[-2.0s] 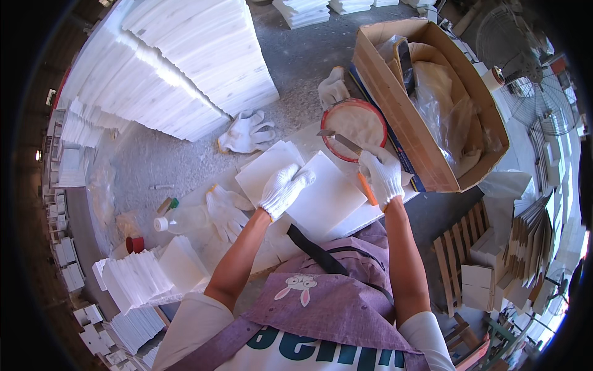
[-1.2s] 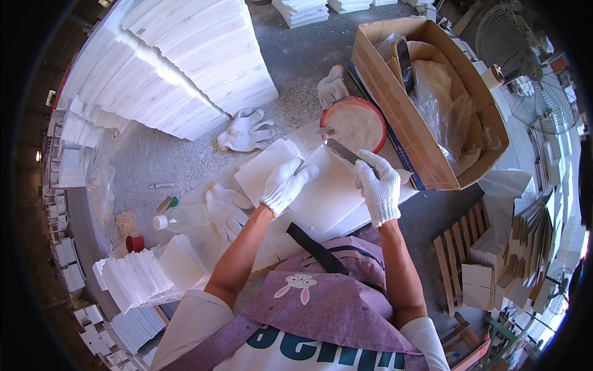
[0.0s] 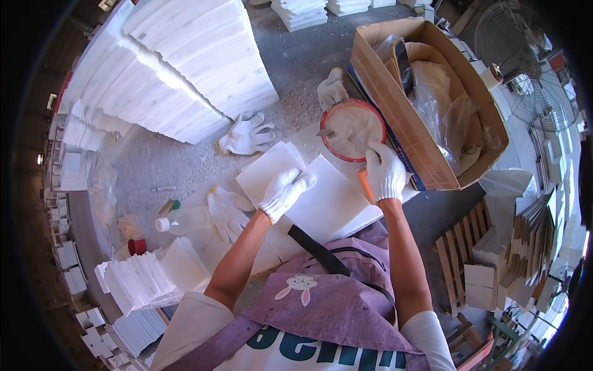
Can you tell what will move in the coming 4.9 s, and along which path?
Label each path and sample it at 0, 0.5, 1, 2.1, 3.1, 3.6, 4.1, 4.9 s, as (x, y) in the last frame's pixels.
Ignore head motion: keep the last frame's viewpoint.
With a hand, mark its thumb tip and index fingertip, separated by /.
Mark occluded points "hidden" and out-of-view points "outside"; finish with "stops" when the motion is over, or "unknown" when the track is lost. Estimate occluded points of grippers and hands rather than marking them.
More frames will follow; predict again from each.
small white glue bottle with nozzle: hidden hidden (403, 180) (369, 175) (352, 179) (352, 177) (353, 177) (387, 168)
right hand: (371, 152)/(373, 144) (380, 181)/(390, 167) (397, 184)/(407, 176) (375, 187)/(383, 162) (359, 174)/(360, 160) (357, 173)/(360, 158) (356, 172)/(360, 157) (392, 179)/(388, 167)

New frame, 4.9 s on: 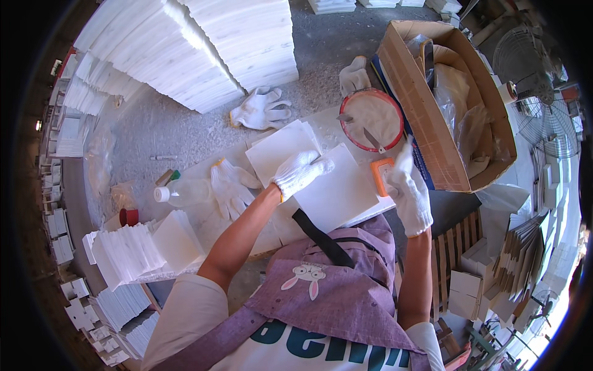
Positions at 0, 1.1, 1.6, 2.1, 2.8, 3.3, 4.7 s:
small white glue bottle with nozzle: (404, 161) (414, 176) (414, 176) (412, 175) (417, 173) stops
right hand: (406, 173)/(401, 161) (406, 180)/(418, 174) (406, 182)/(410, 182) (405, 181)/(408, 183) (400, 190)/(406, 183) (382, 148)/(385, 142) (378, 146)/(375, 141)

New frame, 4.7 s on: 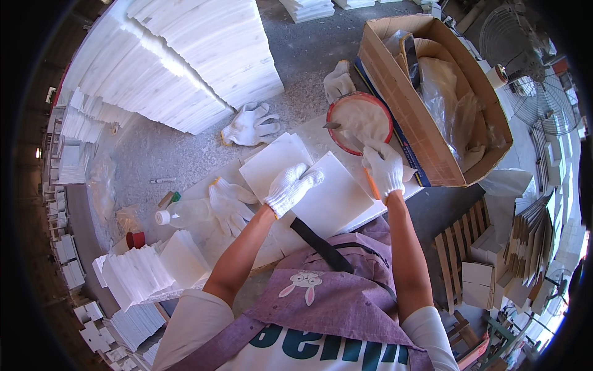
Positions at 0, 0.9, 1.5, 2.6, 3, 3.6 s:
flat metal scraper blade: (357, 142) (347, 158) (348, 159) (364, 136) (361, 142) (359, 140)
right hand: (368, 149)/(366, 145) (364, 168)/(361, 161) (366, 170)/(364, 162) (375, 147)/(375, 141) (368, 158)/(373, 145) (400, 183)/(416, 177)

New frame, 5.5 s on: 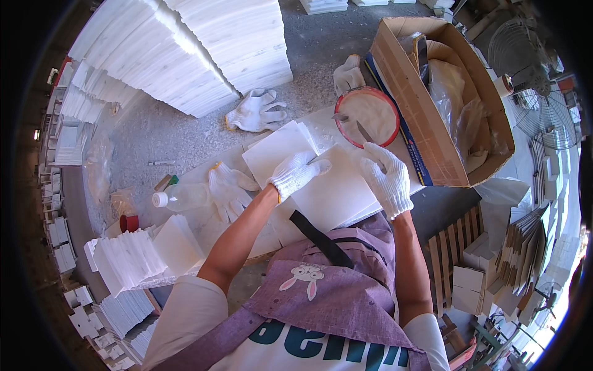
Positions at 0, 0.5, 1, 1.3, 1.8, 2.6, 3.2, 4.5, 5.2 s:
white square marble tile: (334, 189) (333, 188) (332, 188) (331, 187) (332, 187) (331, 188) (317, 189) (307, 157) (311, 142)
flat metal scraper blade: (365, 133) (365, 133) (365, 133) (365, 133) (365, 133) (365, 134) (326, 181) (368, 137) (352, 128)
small white glue bottle with nozzle: (368, 164) (369, 158) (413, 173) (408, 171) stops
left hand: (329, 164)/(316, 172) (328, 165)/(314, 173) (325, 164)/(314, 171) (325, 164)/(314, 172) (327, 163)/(314, 173) (323, 164)/(312, 171) (312, 160)/(307, 165) (290, 154)/(295, 144) (296, 138)/(300, 131)
right hand: (364, 163)/(369, 147) (378, 165)/(379, 146) (410, 177)/(416, 169) (402, 172)/(411, 167) (403, 178)/(418, 169) (368, 146)/(373, 140) (350, 189)/(343, 186) (376, 151)/(377, 144) (366, 141)/(363, 136)

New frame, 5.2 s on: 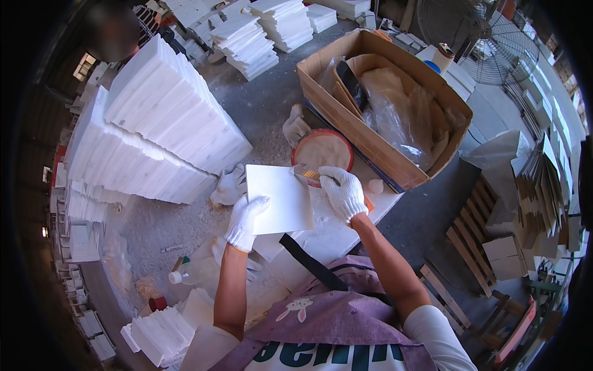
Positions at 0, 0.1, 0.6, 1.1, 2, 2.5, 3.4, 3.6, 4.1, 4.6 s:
white square marble tile: (279, 198) (279, 198) (275, 194) (286, 192) (274, 228) (277, 225) (287, 225) stops
flat metal scraper blade: (309, 173) (314, 171) (316, 168) (336, 174) (334, 218) (332, 217) (325, 211) (325, 213) (326, 218) (325, 221)
left hand: (265, 200)/(268, 192) (265, 198)/(268, 191) (266, 195)/(267, 189) (273, 214)/(265, 204) (256, 228)/(254, 226) (262, 224)/(247, 210) (284, 207)/(277, 194) stops
right hand: (326, 179)/(323, 175) (331, 178)/(328, 172) (334, 178)/(331, 173) (347, 191)/(344, 185) (346, 228)/(343, 231) (344, 229)/(342, 233) (339, 215)/(336, 211) (338, 217)/(335, 212) (340, 221)/(337, 217) (339, 224)/(336, 220)

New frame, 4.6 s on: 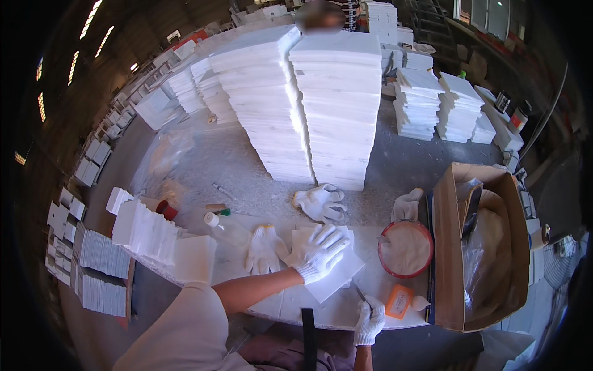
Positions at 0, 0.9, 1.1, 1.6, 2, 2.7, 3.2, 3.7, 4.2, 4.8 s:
white square marble tile: (331, 271) (322, 271) (323, 269) (321, 274) (323, 274) (321, 278) (317, 284) stops
flat metal scraper blade: (359, 293) (361, 282) (365, 278) (373, 277) (370, 283) (350, 285) (346, 288) (339, 291) (341, 289) (347, 286)
left hand: (340, 255)/(346, 242) (337, 259)/(343, 247) (338, 258)/(345, 248) (342, 265)/(348, 255) (349, 261)/(351, 251) (358, 259)/(366, 247) (356, 260)/(364, 250) (356, 257)/(365, 250) stops
right hand: (365, 304)/(367, 300) (366, 296)/(368, 292) (369, 294)/(371, 288) (377, 293)/(378, 285) (375, 300)/(377, 291) (364, 298)/(363, 287) (362, 299)/(358, 290) (359, 299)/(354, 290) (359, 302)/(355, 291) (360, 307)/(360, 294)

